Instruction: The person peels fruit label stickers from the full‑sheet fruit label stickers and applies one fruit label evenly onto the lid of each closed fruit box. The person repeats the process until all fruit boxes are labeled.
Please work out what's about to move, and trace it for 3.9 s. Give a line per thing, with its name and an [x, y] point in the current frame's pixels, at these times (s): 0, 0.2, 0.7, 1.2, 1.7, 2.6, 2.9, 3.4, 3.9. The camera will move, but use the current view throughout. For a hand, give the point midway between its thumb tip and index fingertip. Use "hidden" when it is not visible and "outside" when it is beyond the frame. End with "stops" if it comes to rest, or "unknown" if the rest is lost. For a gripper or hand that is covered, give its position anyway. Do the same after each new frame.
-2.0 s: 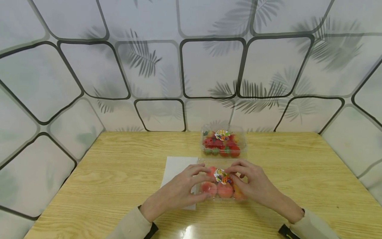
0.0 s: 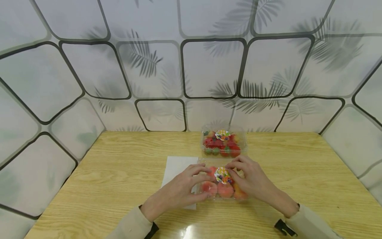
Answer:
left hand: [213, 188] [213, 188] [212, 188] [213, 188] [208, 160] [214, 162] [215, 163] [205, 160] [204, 168]
right hand: [226, 170] [226, 170] [227, 170] [230, 164] [232, 162] [231, 162] [230, 162] [236, 159] [242, 165]

